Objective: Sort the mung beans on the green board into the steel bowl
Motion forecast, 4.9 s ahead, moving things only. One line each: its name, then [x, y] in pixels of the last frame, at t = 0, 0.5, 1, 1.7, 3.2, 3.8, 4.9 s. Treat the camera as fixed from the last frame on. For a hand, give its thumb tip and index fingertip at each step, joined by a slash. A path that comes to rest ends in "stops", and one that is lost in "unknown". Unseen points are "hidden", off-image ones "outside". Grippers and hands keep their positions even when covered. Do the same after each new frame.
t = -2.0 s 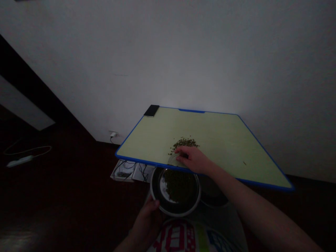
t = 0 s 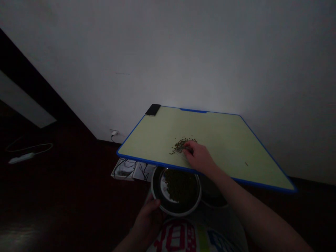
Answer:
small clear plastic scraper: [181, 149] [181, 150] [180, 150] [181, 149] [176, 149] [175, 149] [169, 156]
right hand: [185, 150]/[183, 147] [185, 151]/[183, 148] [185, 152]/[183, 149] [185, 151]/[183, 149] [180, 149]/[178, 146] [180, 150]/[178, 147] [174, 155]/[169, 153]

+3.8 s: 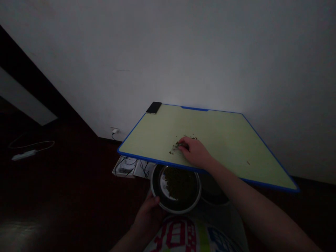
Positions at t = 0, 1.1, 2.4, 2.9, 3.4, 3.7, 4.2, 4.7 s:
steel bowl of mung beans: [176, 187] [176, 186] [179, 186] [182, 188] [181, 184] [176, 180] [172, 170] [175, 171]
small clear plastic scraper: [175, 147] [169, 154] [208, 152] [209, 136] [206, 133] stops
pile of mixed mung beans and rice: [177, 146] [187, 142] stops
left hand: [161, 197]/[162, 178] [161, 197]/[162, 178] [162, 197]/[164, 184] [162, 197]/[163, 179] [161, 194]/[164, 184] [159, 190]/[159, 184] [158, 177]/[157, 173] [172, 189]/[170, 192]
right hand: [180, 147]/[178, 145] [174, 153]/[169, 150] [213, 152]/[210, 149] [213, 136]/[212, 135] stops

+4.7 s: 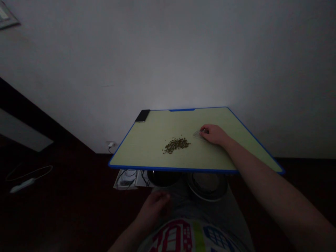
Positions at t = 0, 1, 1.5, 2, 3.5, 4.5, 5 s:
steel bowl of white rice: [207, 184] [207, 189] [190, 195] [183, 191] stops
small clear plastic scraper: [196, 133] [196, 134] [195, 135] [194, 139] stops
left hand: [169, 193]/[168, 197] [193, 194]/[194, 189] [176, 204]/[177, 197] [173, 205]/[172, 198] [172, 205]/[172, 190] [172, 204]/[170, 186] [172, 204]/[171, 187]
right hand: [200, 133]/[200, 132] [201, 134]/[200, 133] [199, 135]/[196, 133] [198, 137]/[195, 136] stops

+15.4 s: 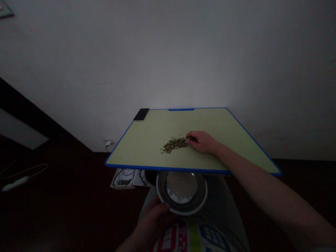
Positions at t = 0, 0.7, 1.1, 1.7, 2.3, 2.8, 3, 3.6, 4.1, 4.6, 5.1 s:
left hand: [170, 204]/[170, 193] [170, 204]/[172, 195] [172, 205]/[173, 192] [172, 206]/[173, 187] [171, 206]/[172, 190] [171, 205]/[173, 193] [171, 206]/[172, 189] [171, 207]/[173, 189] [171, 206]/[171, 187] stops

